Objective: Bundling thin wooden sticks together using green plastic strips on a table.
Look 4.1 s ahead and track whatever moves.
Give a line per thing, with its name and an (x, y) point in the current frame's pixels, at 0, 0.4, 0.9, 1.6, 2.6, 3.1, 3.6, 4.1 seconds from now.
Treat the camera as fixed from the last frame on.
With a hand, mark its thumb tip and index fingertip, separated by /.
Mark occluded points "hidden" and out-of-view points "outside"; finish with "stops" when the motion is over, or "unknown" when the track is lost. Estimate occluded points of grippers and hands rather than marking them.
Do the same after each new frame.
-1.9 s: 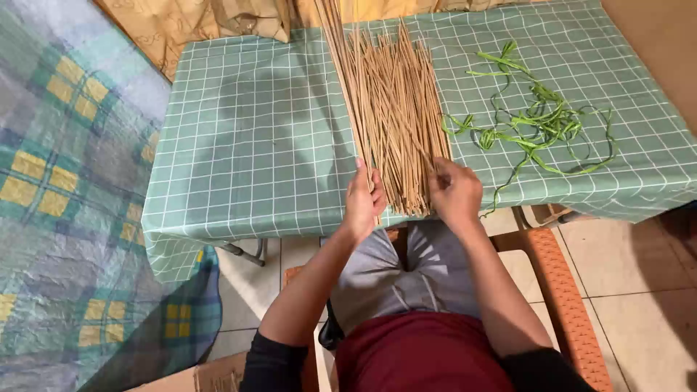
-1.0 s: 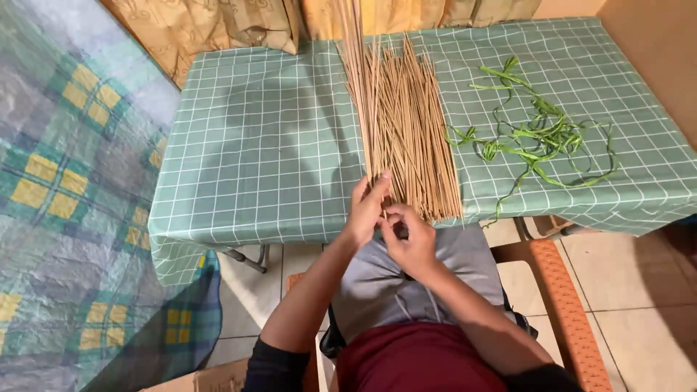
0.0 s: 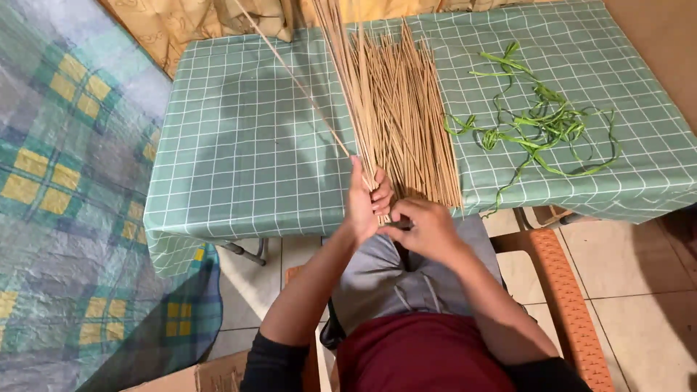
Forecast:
left hand: (353, 155)/(380, 181) (353, 156)/(386, 172) (360, 157)/(374, 171) (373, 159)/(379, 170) (361, 158)/(380, 179) (364, 158)/(381, 178) (360, 157)/(382, 175) (381, 169)/(381, 173)
right hand: (384, 230)/(398, 220) (419, 182)/(430, 177) (458, 151)/(460, 136) (373, 214)/(376, 195) (410, 165)/(416, 163) (423, 165)/(423, 145) (404, 183)/(403, 163) (377, 213)/(384, 207)

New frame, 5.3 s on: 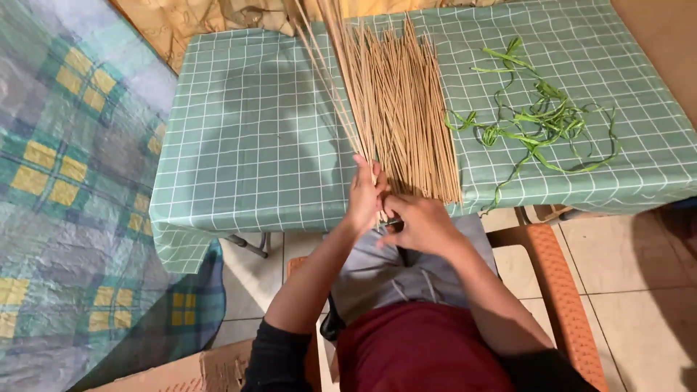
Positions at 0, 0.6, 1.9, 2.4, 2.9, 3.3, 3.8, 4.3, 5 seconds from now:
bundle of thin wooden sticks: (352, 100) (334, 95) (357, 95) (342, 102) (356, 100) (360, 99) (363, 102) (358, 101) (357, 97)
thin wooden stick: hidden hidden hidden hidden hidden hidden (453, 120) (476, 95) (532, 83)
left hand: (353, 155)/(379, 173) (337, 152)/(366, 170) (381, 157)/(380, 166) (375, 154)/(376, 167) (353, 151)/(382, 169) stops
right hand: (380, 242)/(398, 219) (413, 170)/(416, 163) (377, 203)/(384, 199) (372, 237)/(383, 229) (374, 220)/(392, 215) (456, 175)/(464, 167) (466, 173)/(463, 151) (478, 163)/(476, 140) (477, 162)/(476, 146)

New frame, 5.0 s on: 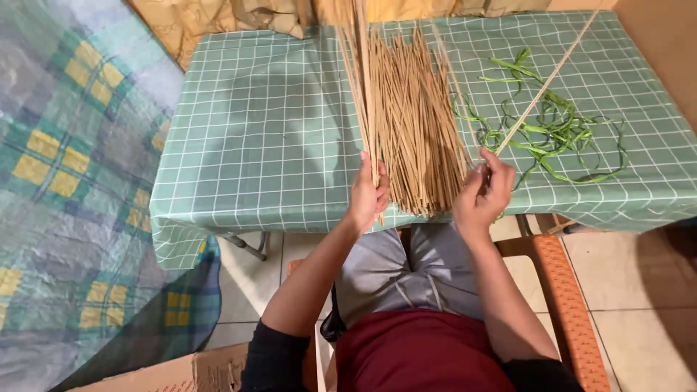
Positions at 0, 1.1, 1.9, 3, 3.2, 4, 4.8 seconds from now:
bundle of thin wooden sticks: (365, 98) (325, 102) (279, 107) (338, 91) (341, 90) (346, 94) (345, 95)
left hand: (358, 154)/(384, 172) (369, 150)/(373, 166) (329, 139)/(339, 157) (366, 151)/(370, 175) (370, 152)/(373, 175) (374, 154)/(374, 176) (376, 153)/(378, 174)
right hand: (484, 167)/(484, 151) (374, 217)/(383, 198) (383, 234)/(379, 210) (442, 179)/(443, 176) (448, 188)/(455, 177) (457, 180)/(473, 154) (412, 199)/(437, 167)

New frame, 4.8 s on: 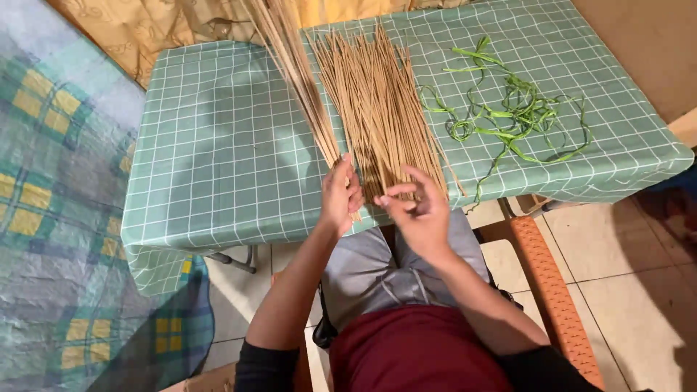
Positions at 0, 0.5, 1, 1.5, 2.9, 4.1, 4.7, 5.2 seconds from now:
bundle of thin wooden sticks: (308, 100) (315, 101) (316, 101) (316, 100) (311, 101) (319, 99) stops
thin wooden stick: (370, 118) (339, 115) (340, 115) (341, 115) hidden hidden hidden hidden
left hand: (347, 156)/(351, 176) (351, 153)/(352, 173) (352, 157)/(350, 178) (352, 157)/(352, 179) (363, 170)/(360, 182) (323, 155)/(352, 174) (327, 155)/(354, 175) (362, 157)/(360, 174)
right hand: (386, 199)/(406, 163) (370, 211)/(380, 182) (369, 214)/(377, 187) (368, 214)/(376, 188) (360, 213)/(366, 197) (403, 156)/(412, 153) (439, 151)/(447, 122) (362, 198)/(373, 165)

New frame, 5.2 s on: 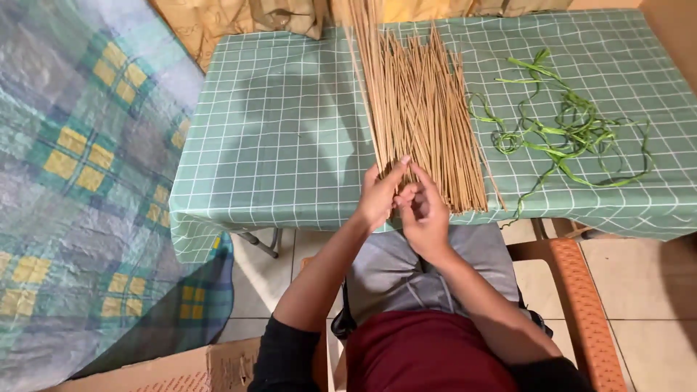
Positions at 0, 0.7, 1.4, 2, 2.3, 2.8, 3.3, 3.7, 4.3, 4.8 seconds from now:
bundle of thin wooden sticks: (375, 98) (351, 94) (380, 97) (377, 98) (379, 97) (379, 100) (377, 100) (366, 99) (370, 101) (373, 98)
thin wooden stick: hidden hidden hidden (472, 98) (396, 113) hidden hidden hidden hidden hidden
left hand: (405, 157)/(401, 174) (374, 144)/(387, 179) (396, 153)/(392, 186) (394, 153)/(394, 185) (398, 152)/(401, 178) (401, 155)/(401, 177) (398, 155)/(399, 180) (392, 148)/(394, 181) (395, 152)/(393, 177) (398, 154)/(395, 181)
right hand: (399, 197)/(416, 166) (383, 221)/(396, 200) (424, 199)/(429, 175) (476, 169)/(474, 152) (425, 189)/(428, 168) (396, 207)/(407, 201) (392, 222)/(412, 216) (393, 229)/(407, 215) (439, 192)/(447, 173) (463, 183)/(459, 161)

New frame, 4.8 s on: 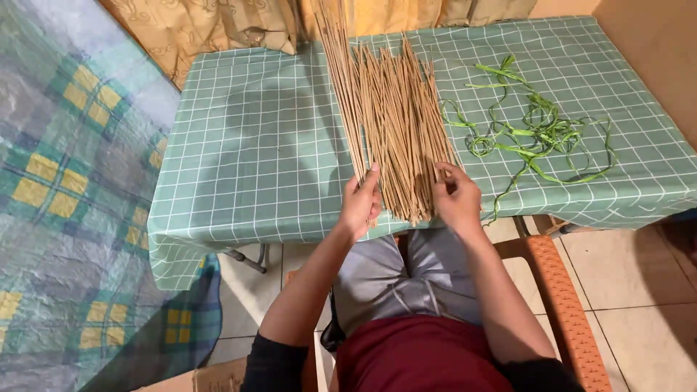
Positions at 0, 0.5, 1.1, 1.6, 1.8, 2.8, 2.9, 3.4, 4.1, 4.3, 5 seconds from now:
bundle of thin wooden sticks: (347, 109) (348, 109) (350, 110) (350, 111) (335, 113) (358, 109) (358, 108) (358, 109) (354, 111) (355, 112) (330, 109)
thin wooden stick: hidden (435, 125) (357, 135) hidden hidden hidden hidden hidden hidden hidden hidden
thin wooden stick: hidden hidden hidden hidden hidden hidden hidden (435, 95) (407, 118) (423, 113) (386, 123)
left hand: (375, 162)/(375, 189) (375, 162)/(374, 192) (378, 164)/(376, 183) (375, 164)/(376, 183) (342, 155)/(366, 180) (354, 162)/(377, 188) (353, 162)/(376, 187) (352, 162)/(376, 187) (350, 160)/(377, 183) (352, 160)/(378, 182) (372, 160)/(373, 172)
right hand: (441, 187)/(436, 165) (454, 179)/(447, 170) (397, 207)/(395, 192) (374, 222)/(388, 222) (368, 238)/(380, 226) (416, 188)/(418, 175) (421, 184)/(422, 165) (442, 164)/(447, 141) (439, 169)/(442, 143) (449, 163)/(451, 142) (388, 200)/(375, 188)

